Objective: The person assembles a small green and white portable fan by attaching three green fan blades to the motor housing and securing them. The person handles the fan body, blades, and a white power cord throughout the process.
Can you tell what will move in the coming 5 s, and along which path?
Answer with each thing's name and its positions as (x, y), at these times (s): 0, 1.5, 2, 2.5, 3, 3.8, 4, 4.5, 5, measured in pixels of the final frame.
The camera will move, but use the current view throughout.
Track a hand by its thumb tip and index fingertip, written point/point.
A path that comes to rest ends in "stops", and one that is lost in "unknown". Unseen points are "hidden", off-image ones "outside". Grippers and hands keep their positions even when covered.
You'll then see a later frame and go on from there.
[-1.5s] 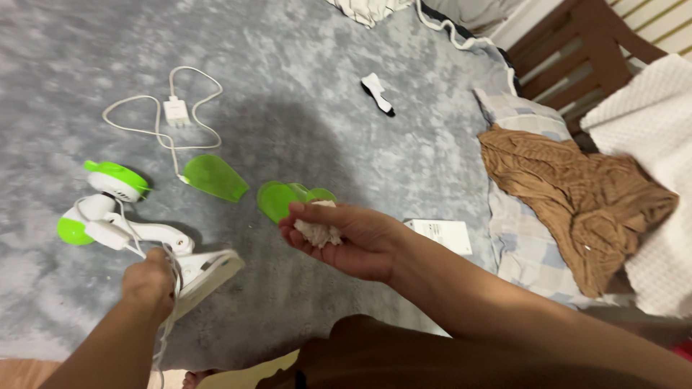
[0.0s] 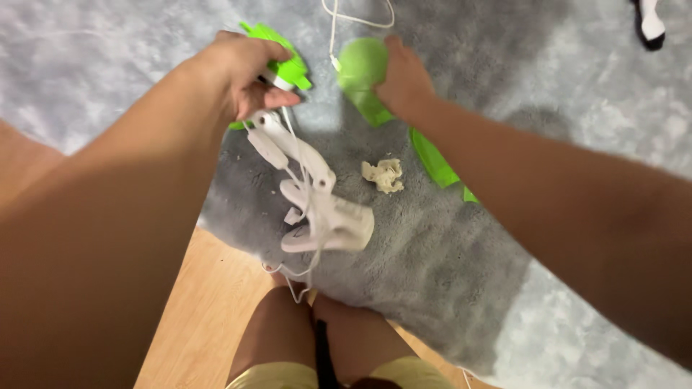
green and white clip fan body: (287, 146) (66, 331) (190, 193) (221, 140) (130, 141) (207, 111) (252, 122) (253, 129) (262, 127)
translucent green fan blade: (364, 78) (598, 55) (553, 300) (442, 311) (216, 84) outside outside outside outside
translucent green fan blade: (432, 157) (432, 157) (432, 157) (432, 157) (432, 157) (415, 159) (467, 209) hidden hidden

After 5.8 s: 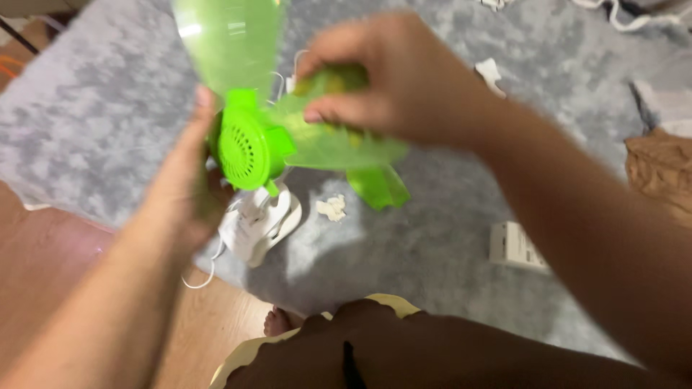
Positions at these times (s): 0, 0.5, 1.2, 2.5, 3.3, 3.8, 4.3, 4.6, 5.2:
green and white clip fan body: (251, 157) (242, 179) (203, 165) (246, 162) (252, 150) (241, 170) (245, 178) (247, 172) (256, 175)
translucent green fan blade: (229, 43) (117, 140) (120, 170) (163, 93) (180, 101) hidden hidden hidden hidden
translucent green fan blade: (335, 135) (226, 92) (119, 73) (230, 20) (241, 30) (197, 123) (201, 121) (200, 114) (213, 118)
translucent green fan blade: (373, 184) (364, 189) (356, 169) (348, 186) (332, 119) (229, 109) (234, 95) (240, 94) (255, 89)
translucent green fan blade: hidden hidden hidden hidden (365, 174) (356, 195) (373, 155) (340, 182) (303, 183)
left hand: (203, 93)/(239, 106) (185, 132)/(211, 140) (123, 139)/(202, 146) (194, 94)/(243, 124) (204, 98)/(250, 120) (195, 148)/(233, 165) (195, 163)/(223, 172) (200, 160)/(232, 168) (251, 139)/(215, 170)
right hand: (299, 114)/(291, 84) (364, 175)/(356, 158) (366, 152)/(361, 147) (287, 143)/(308, 136) (327, 81)/(327, 87) (359, 204)/(345, 164) (381, 153)/(380, 150) (359, 173)/(348, 160) (319, 186)/(316, 188)

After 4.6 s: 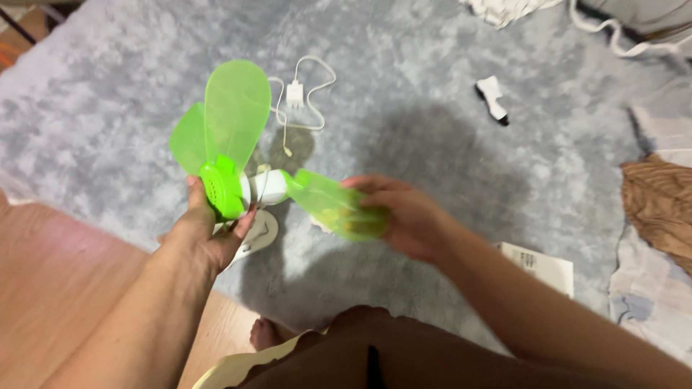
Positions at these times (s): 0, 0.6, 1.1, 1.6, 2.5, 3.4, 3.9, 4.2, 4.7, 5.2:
green and white clip fan body: (240, 190) (248, 194) (249, 198) (251, 196) (250, 197) (244, 205) (253, 197) (251, 189) (264, 186) (267, 193)
translucent green fan blade: hidden hidden hidden hidden hidden hidden (211, 245) (206, 258) (252, 250) (283, 264)
translucent green fan blade: (188, 138) (201, 130) (199, 142) (204, 143) (205, 138) (203, 137) hidden hidden hidden hidden
translucent green fan blade: (237, 110) (253, 106) (246, 107) (251, 104) (260, 106) (257, 115) (210, 155) (214, 146) (220, 130) (219, 153)
translucent green fan blade: (337, 205) (298, 207) (308, 217) (312, 213) (287, 208) (258, 224) (281, 140) (278, 136) (268, 102) (263, 110)
translucent green fan blade: (389, 210) (389, 210) (389, 210) (389, 210) (389, 210) (389, 210) (389, 210) (375, 215) (360, 190) (345, 206)
left hand: (191, 177)/(224, 185) (245, 158)/(206, 188) (246, 155)/(233, 180) (252, 154)/(227, 183) (236, 145)/(226, 177) (213, 159)/(229, 170) (232, 153)/(209, 163) (221, 143)/(200, 131) (260, 155)/(237, 146) (267, 159)/(237, 163)
right hand: (358, 199)/(346, 184) (315, 212)/(311, 212) (343, 224)/(340, 214) (342, 218)/(340, 205) (302, 208)/(301, 189) (264, 214)/(276, 212) (342, 146)/(333, 141) (383, 239)/(377, 192) (375, 195)/(378, 171) (346, 202)/(347, 185)

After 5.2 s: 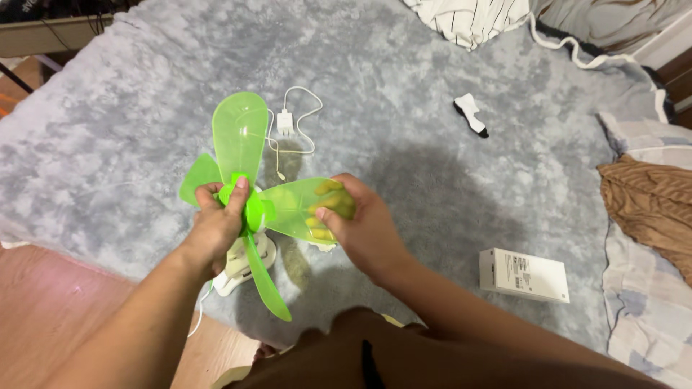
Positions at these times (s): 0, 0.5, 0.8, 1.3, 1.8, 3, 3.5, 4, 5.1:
green and white clip fan body: (249, 213) (250, 219) (251, 218) (249, 217) (252, 217) (239, 218) (235, 222) (227, 229) (234, 224)
translucent green fan blade: (268, 281) (268, 284) (269, 285) (260, 287) (271, 292) (246, 296) (245, 296) (238, 303) (245, 298)
translucent green fan blade: (240, 135) (239, 139) (240, 139) (244, 139) (260, 142) (250, 142) (238, 141) (232, 145) (241, 141)
translucent green fan blade: (308, 209) (296, 211) (291, 212) (281, 216) (289, 226) (265, 226) (272, 230) (256, 236) (254, 217)
left hand: (246, 180)/(218, 187) (244, 183)/(217, 189) (244, 184)/(218, 189) (238, 184)/(219, 187) (271, 251)/(227, 184) (244, 234)/(224, 195) (187, 182)/(171, 201) (176, 189)/(207, 203) (196, 196)/(218, 205)
right hand: (321, 213)/(321, 197) (318, 211)/(315, 194) (311, 211)/(309, 193) (299, 211)/(298, 195) (292, 210)/(292, 196) (270, 209)/(270, 202) (267, 213)/(274, 207) (255, 216)/(267, 221) (257, 208)/(276, 216)

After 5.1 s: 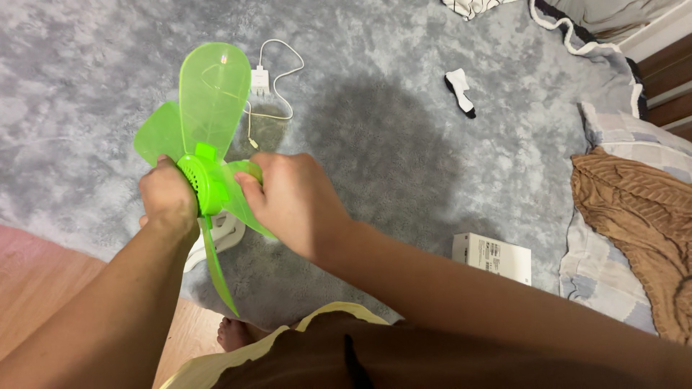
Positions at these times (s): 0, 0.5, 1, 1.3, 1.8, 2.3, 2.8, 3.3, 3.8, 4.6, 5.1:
green and white clip fan body: (205, 191) (206, 190) (175, 186) (164, 166) (115, 142) (210, 66) (207, 83) (195, 104) (204, 137) (265, 164) (241, 138)
translucent green fan blade: (218, 272) (220, 268) (218, 263) (240, 271) (207, 252) (304, 109) (275, 124) (267, 121) (269, 145) (285, 148) (294, 150)
translucent green fan blade: hidden hidden (168, 255) (185, 238) (148, 212) (151, 95) (98, 85) (159, 146) (195, 175) (222, 172) (239, 171)
translucent green fan blade: (158, 133) (157, 134) (108, 138) (98, 120) (71, 75) outside (42, 61) (53, 95) (93, 148) (190, 213) (125, 150)
translucent green fan blade: (214, 95) (212, 97) (122, 65) (54, 27) hidden hidden hidden hidden (163, 94) (266, 179) (175, 83)
translucent green fan blade: (244, 197) (240, 191) (225, 152) (228, 79) (193, 44) outside (385, 2) (288, 44) (298, 89) (349, 173) (308, 92)
left hand: (160, 156)/(186, 168) (160, 158)/(186, 168) (125, 149)/(157, 145) (111, 122)/(146, 108) (36, 53)/(97, 45) (234, 202)/(181, 180) (245, 191)/(231, 188) (209, 184)/(175, 174) (216, 214)/(185, 200) (186, 207)/(220, 220) (208, 146)/(186, 126)
right hand: (238, 178)/(259, 187) (236, 176)/(256, 185) (320, 145)/(281, 153) (243, 205)/(244, 161) (177, 118)/(173, 120) (219, 45)/(208, 41) (226, 78)/(195, 66) (206, 95)/(198, 62) (207, 125)/(201, 76) (341, 164)/(331, 172) (301, 139)/(302, 115)

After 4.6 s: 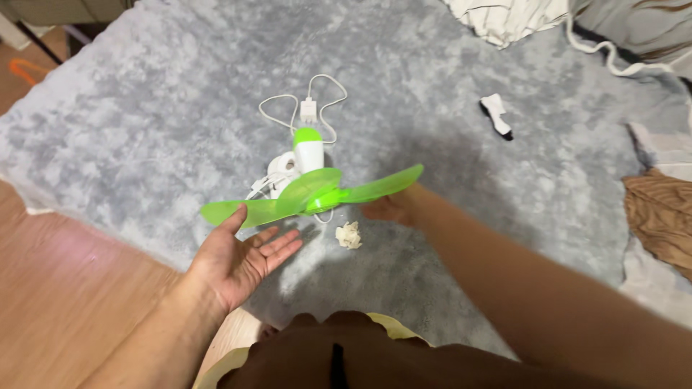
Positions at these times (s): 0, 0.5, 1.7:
green and white clip fan body: (308, 173) (289, 150) (275, 156)
translucent green fan blade: (271, 181) (285, 180) (274, 178)
translucent green fan blade: (243, 212) (197, 158) (215, 141)
translucent green fan blade: (308, 186) (240, 104) (235, 88)
translucent green fan blade: (384, 186) (348, 112) (295, 90)
left hand: (241, 206)/(267, 221) (262, 157)/(245, 140) (263, 197)/(239, 170)
right hand: (376, 177)/(367, 186) (340, 153)/(342, 132) (310, 133)/(306, 126)

